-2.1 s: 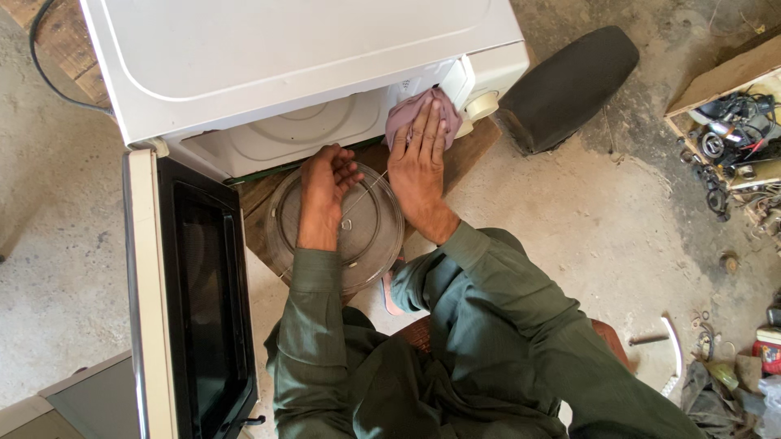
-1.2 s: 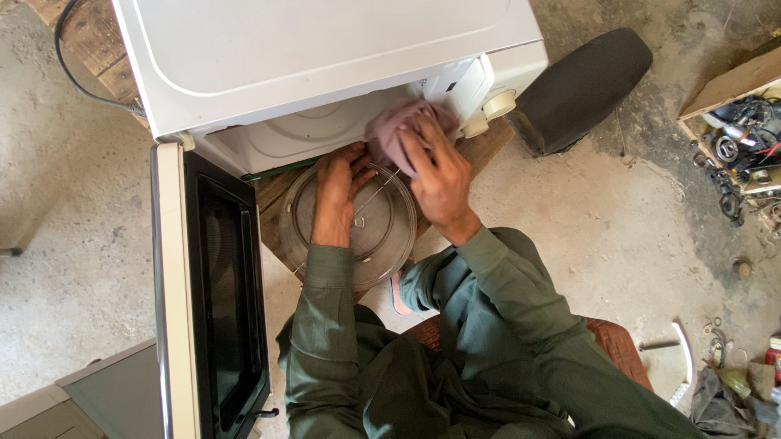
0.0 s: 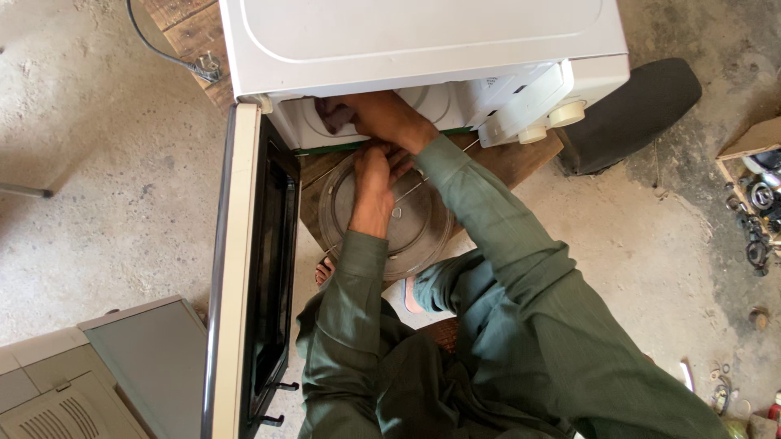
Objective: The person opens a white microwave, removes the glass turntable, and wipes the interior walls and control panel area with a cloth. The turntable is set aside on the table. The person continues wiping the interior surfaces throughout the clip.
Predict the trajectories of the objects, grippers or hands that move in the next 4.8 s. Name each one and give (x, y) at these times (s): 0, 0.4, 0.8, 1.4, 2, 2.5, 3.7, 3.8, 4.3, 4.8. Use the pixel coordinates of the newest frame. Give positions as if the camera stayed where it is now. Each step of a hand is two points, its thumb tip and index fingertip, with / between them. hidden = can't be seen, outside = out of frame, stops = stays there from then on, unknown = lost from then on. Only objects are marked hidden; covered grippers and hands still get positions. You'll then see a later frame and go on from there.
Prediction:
pink cleaning cloth: (334, 112) (403, 109) (338, 112) (353, 112) (369, 113) (320, 123) (373, 120) (396, 120) (403, 135) (450, 132)
left hand: (385, 145)/(394, 136) (371, 149)/(368, 139) (369, 148)/(372, 137) (375, 150)/(375, 141) (377, 152)/(374, 139) (370, 139)/(376, 136) (378, 155)/(374, 141) (374, 152)/(373, 138) (389, 132)/(396, 118) (435, 123)/(416, 117)
right hand: (357, 122)/(328, 105) (417, 119)/(396, 109) (354, 115)/(335, 106) (409, 55)/(402, 36) (382, 124)/(367, 110) (319, 110)/(306, 95) (389, 115)/(369, 107) (413, 114)/(395, 101) (409, 163)/(409, 119) (603, 112)/(593, 93)

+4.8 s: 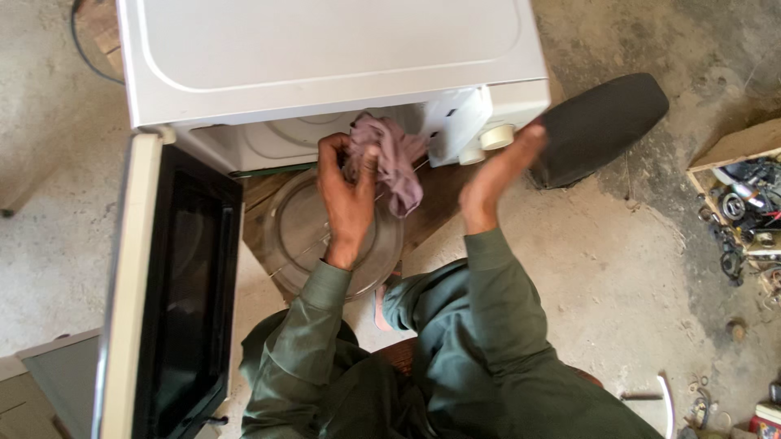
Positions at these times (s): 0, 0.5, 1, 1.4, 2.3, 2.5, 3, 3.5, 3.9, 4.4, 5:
pink cleaning cloth: (388, 156) (460, 124) (448, 136) (449, 140) (468, 107) (447, 134) (435, 176) (444, 98) (418, 141) (447, 107) (427, 145)
left hand: (372, 147)/(354, 141) (447, 135)/(452, 114) (444, 142)/(445, 122) (439, 153)/(447, 128) (467, 142)/(475, 107) (446, 154)/(445, 126) (432, 183)/(423, 161) (456, 138)/(460, 103) (433, 166)/(435, 138) (448, 134)/(456, 110) (436, 152)/(438, 136)
right hand: (543, 133)/(537, 113) (519, 126)/(492, 106) (514, 129)/(492, 112) (516, 130)/(492, 112) (515, 126)/(485, 110) (513, 129)/(488, 115) (511, 129)/(495, 113) (513, 127)/(484, 105) (512, 128)/(494, 112) stops

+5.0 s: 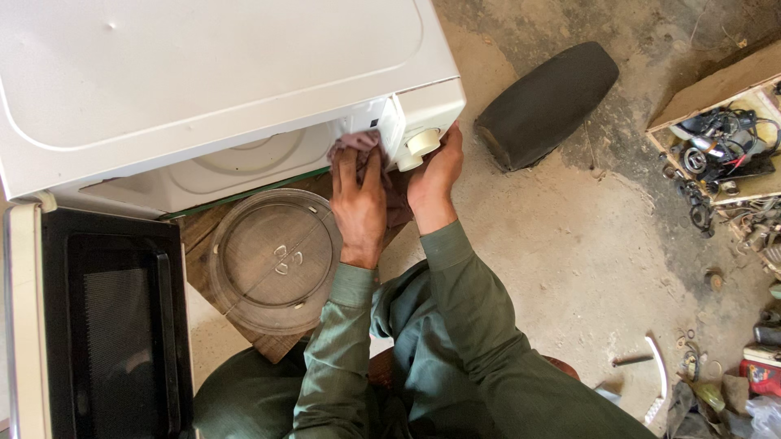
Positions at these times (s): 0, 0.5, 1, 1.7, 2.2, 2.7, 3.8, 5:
pink cleaning cloth: (365, 156) (367, 139) (373, 120) (377, 180) (394, 134) (400, 83) (382, 159) (381, 187)
left hand: (376, 162)/(375, 145) (379, 159)/(378, 138) (386, 145)/(386, 122) (373, 181)/(371, 156) (377, 159)/(387, 115) (443, 128)/(447, 88) (390, 180)/(380, 166) (404, 208)/(402, 198)
right hand: (458, 126)/(438, 109) (455, 125)/(434, 110) (458, 127)/(436, 112) (459, 127)/(440, 110) (456, 125)/(429, 112) (418, 120)/(416, 87) (455, 127)/(429, 118) (477, 97)/(436, 103)

